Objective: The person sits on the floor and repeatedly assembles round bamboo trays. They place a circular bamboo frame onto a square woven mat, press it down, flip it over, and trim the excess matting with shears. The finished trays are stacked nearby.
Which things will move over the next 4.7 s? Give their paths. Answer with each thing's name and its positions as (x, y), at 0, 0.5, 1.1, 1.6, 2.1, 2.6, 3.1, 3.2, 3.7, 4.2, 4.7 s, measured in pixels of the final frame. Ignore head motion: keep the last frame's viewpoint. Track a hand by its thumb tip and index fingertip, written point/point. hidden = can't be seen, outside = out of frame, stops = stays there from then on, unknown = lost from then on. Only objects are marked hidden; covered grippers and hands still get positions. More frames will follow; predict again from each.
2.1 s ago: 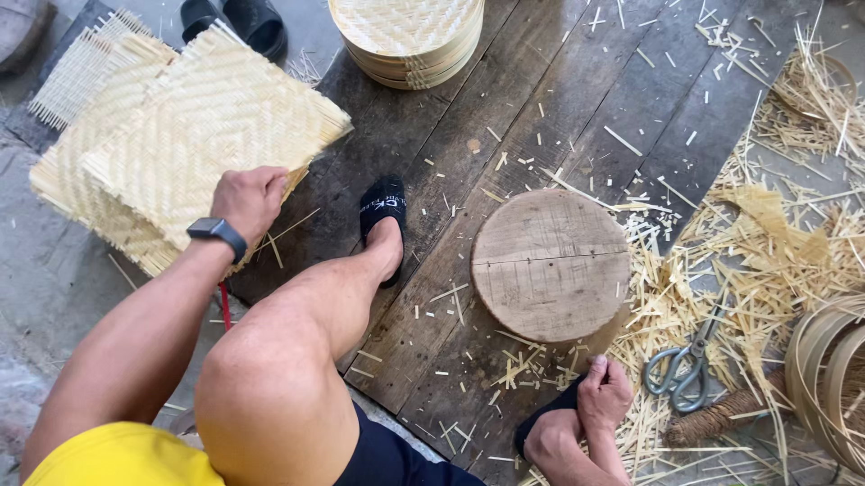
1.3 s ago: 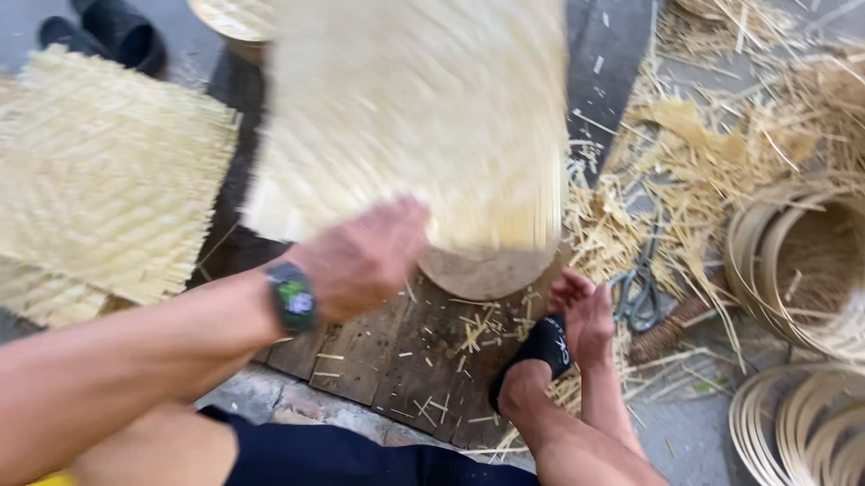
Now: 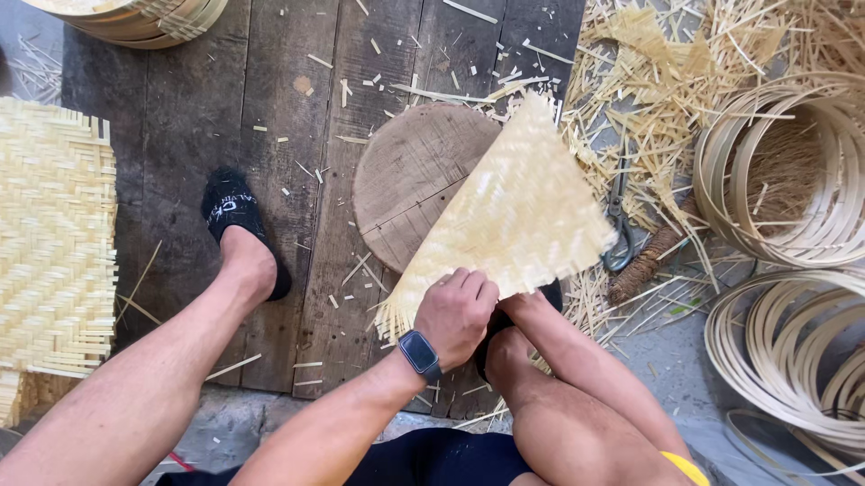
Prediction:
woven bamboo mat: (500, 216) (442, 186) (457, 180) stops
bamboo hoop: hidden hidden (849, 166) outside (675, 411) (572, 403) (539, 94) (539, 101) (476, 231) (453, 196) (456, 186)
left hand: (482, 309)/(486, 301) (361, 184)/(338, 160) (445, 258)/(436, 173) (587, 233)/(577, 159) (592, 282)/(620, 257) (489, 177)/(471, 269) (277, 95)/(350, 101) (288, 97)/(356, 99) (326, 81)/(327, 137) (304, 98)/(313, 137) (366, 163)/(359, 150)
right hand: (448, 250)/(456, 203) (448, 248)/(457, 198) (796, 247)/(835, 203) (820, 230)/(823, 220) (654, 309)/(778, 259) (490, 269)/(584, 264) (844, 163)/(757, 124) (781, 189)/(733, 138) (675, 203)/(658, 171) (608, 212)/(607, 171) (547, 199)/(559, 172)

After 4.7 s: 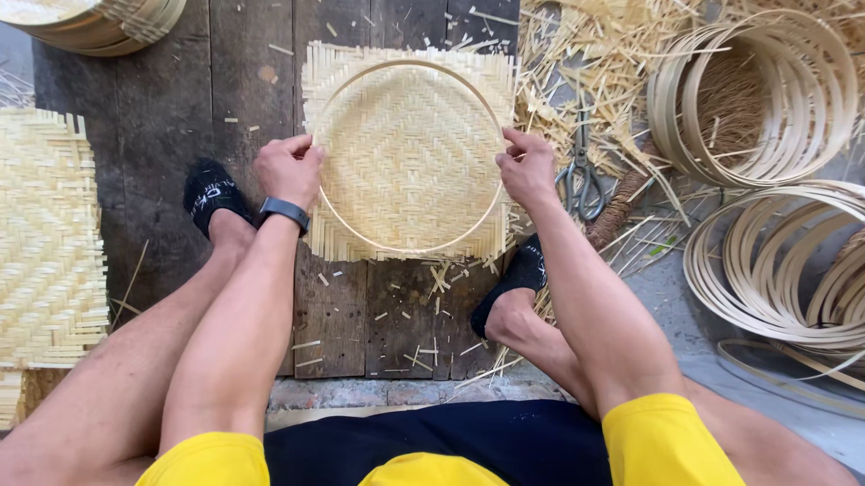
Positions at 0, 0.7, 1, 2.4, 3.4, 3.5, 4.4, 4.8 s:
woven bamboo mat: (408, 155) (408, 155) (408, 155) (417, 128) (409, 165) (406, 169) (415, 167) (422, 111)
bamboo hoop: (409, 157) (407, 150) (408, 153) (418, 149) (409, 168) (406, 171) (415, 167) (423, 108)
left hand: (319, 146)/(311, 135) (319, 150)/(310, 138) (321, 153)/(313, 147) (407, 54)/(409, 49) (356, 78)/(342, 113) (355, 84)/(346, 119) (300, 134)/(304, 154) (284, 99)/(311, 93)
right hand: (498, 156)/(504, 129) (495, 152)/(501, 141) (495, 153)/(501, 143) (379, 177)/(386, 146) (472, 85)/(467, 117) (470, 90)/(466, 121) (527, 186)/(526, 188) (540, 122)/(507, 124)

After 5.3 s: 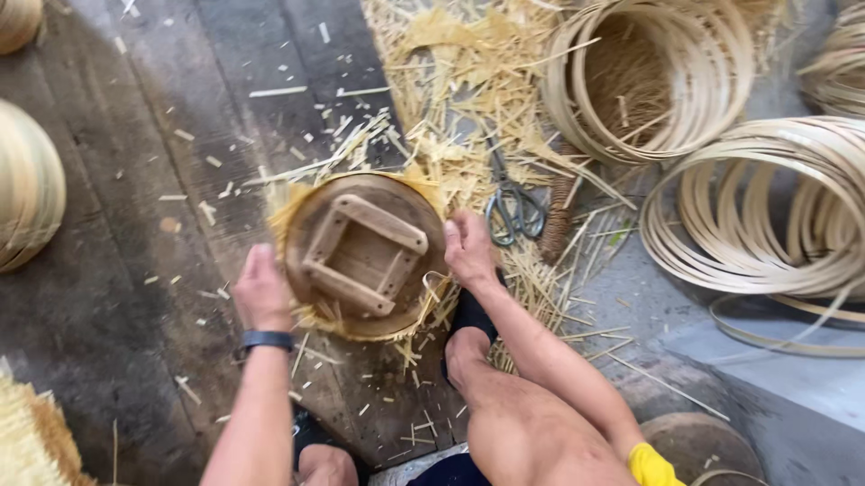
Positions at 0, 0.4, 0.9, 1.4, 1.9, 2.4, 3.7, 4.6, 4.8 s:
woven bamboo mat: (365, 257) (380, 266) (368, 271) (368, 271) (362, 272) (356, 273) stops
bamboo hoop: (365, 257) (380, 266) (368, 271) (368, 271) (362, 272) (356, 273) (349, 270) (356, 277) (354, 277)
round wooden stool: (365, 254) (379, 262) (359, 265) (359, 265) (356, 269) (352, 270) (344, 266) (353, 275) (351, 273)
metal shears: (510, 200) (510, 200) (503, 195) (567, 255) (497, 202) (452, 244) (447, 219) (420, 213) (444, 215)
left hand: (262, 248)/(259, 247) (364, 283)/(301, 259) (404, 261)/(426, 246) (431, 315)/(453, 292) (417, 243)/(338, 222) (417, 266)/(359, 222) (391, 309)/(406, 251) (413, 298)/(375, 254) (406, 314)/(381, 261)
right hand: (445, 225)/(454, 211) (388, 246)/(374, 197) (506, 216)/(523, 200) (557, 275)/(570, 266) (487, 213)/(506, 214) (445, 264)/(454, 277) (455, 225)/(474, 221) (447, 225)/(467, 213) (466, 220)/(479, 210)

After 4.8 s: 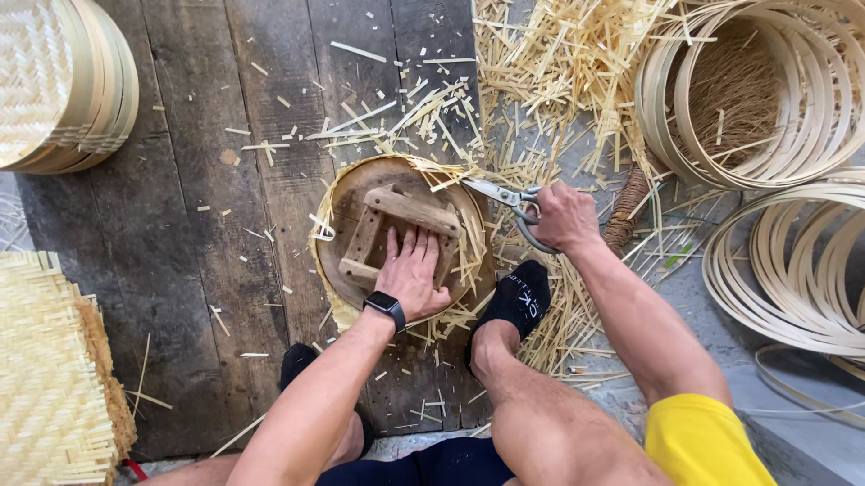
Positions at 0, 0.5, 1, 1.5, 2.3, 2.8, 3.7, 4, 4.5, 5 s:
metal shears: (503, 197) (498, 195) (507, 196) (501, 205) (526, 217) (489, 191) (518, 202) (525, 220) (531, 215) (504, 172)
left hand: (443, 291)/(428, 232) (426, 307)/(432, 244) (457, 243)/(387, 205) (462, 259)/(408, 202) (434, 298)/(444, 225) (455, 251)/(397, 219) (444, 289)/(427, 226) (431, 299)/(429, 232) (407, 313)/(435, 248) (393, 301)/(432, 262)
right hand: (524, 207)/(540, 199) (513, 205)/(534, 191) (514, 217)/(544, 195) (510, 226)/(539, 200) (519, 213)/(547, 195) (527, 210)/(539, 186) (517, 213)/(534, 192) (514, 209)/(530, 193) (523, 216)/(549, 205) (525, 190)/(541, 192)

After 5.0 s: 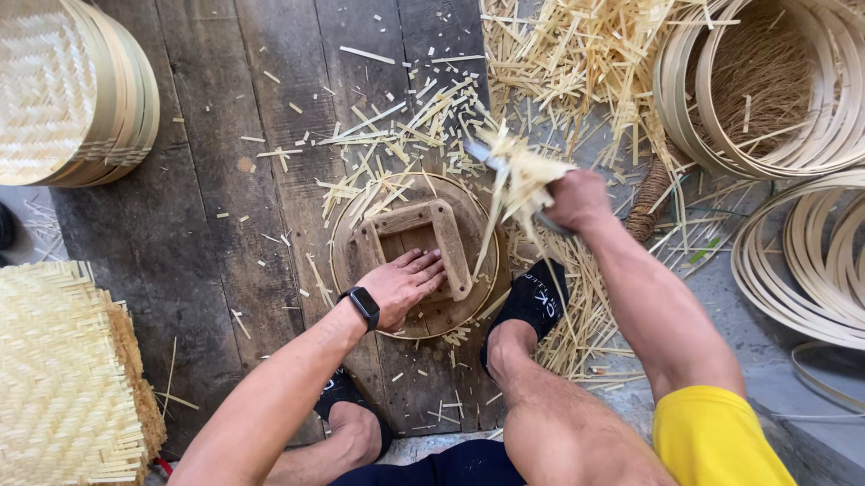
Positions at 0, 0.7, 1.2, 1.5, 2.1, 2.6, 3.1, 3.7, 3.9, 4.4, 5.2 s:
woven bamboo mat: (415, 255) (425, 241) (425, 245) (413, 250) (413, 209) (434, 228) (517, 191) (369, 179) (407, 208) (401, 170) outside
bamboo hoop: (415, 255) (425, 241) (425, 245) (413, 250) (413, 209) (434, 228) (517, 191) (369, 179) (407, 208) (401, 170) outside
round wooden stool: (414, 254) (417, 251) (418, 250) (410, 252) (414, 205) (426, 214) (560, 225) (371, 212) stops
metal shears: (511, 175) (558, 196) stops
left hand: (402, 307)/(440, 267) (464, 176)/(451, 171) (426, 154)/(415, 156) (339, 215)/(336, 216) (392, 288)/(387, 283) (392, 273)/(380, 266) (425, 243)/(401, 187) (226, 146)/(263, 156) (301, 165)/(299, 171) (472, 254)/(471, 223) (69, 138)/(58, 112)
right hand: (533, 193)/(550, 194) (499, 243)/(504, 243) (491, 246)/(498, 246) (486, 257)/(491, 253) (496, 234)/(501, 229) (460, 237)/(481, 204) (643, 175)/(560, 156) (543, 225)/(496, 235) (534, 254)/(530, 260) (525, 250)/(529, 259) (517, 247)/(527, 255)

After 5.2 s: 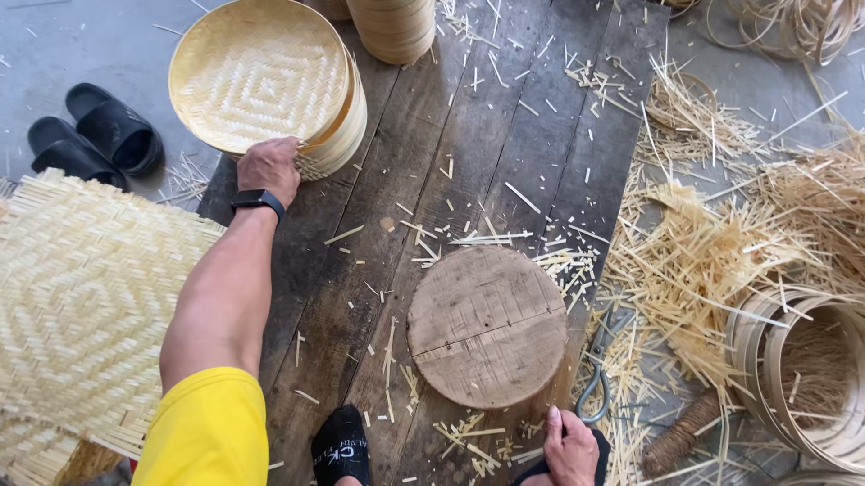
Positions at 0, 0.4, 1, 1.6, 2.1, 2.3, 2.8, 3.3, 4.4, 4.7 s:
woven bamboo mat: (258, 76) (263, 74) (290, 121) stops
bamboo hoop: (258, 76) (263, 74) (290, 121) stops
woven bamboo mat: (88, 304) (88, 304) (90, 291) (466, 302) (490, 328) (489, 319) (543, 351) (486, 317) (528, 346) (528, 346)
bamboo hoop: hidden hidden hidden hidden hidden hidden hidden hidden outside (684, 367)
left hand: (286, 159)/(294, 142) (289, 161)/(300, 144) (225, 319)/(151, 264) (451, 399)/(474, 370) (424, 315)/(403, 306) (424, 312)/(410, 308) (528, 417)/(527, 419) (417, 309)/(409, 297) (419, 275)/(373, 239) (522, 242)/(547, 271)
right hand: (552, 407)/(554, 419) (551, 405)/(555, 420) (555, 405)/(556, 420) (630, 390)/(583, 377) (563, 365)/(572, 356) (555, 359)/(597, 338) (488, 379)/(504, 338) (487, 378)/(502, 332) outside outside

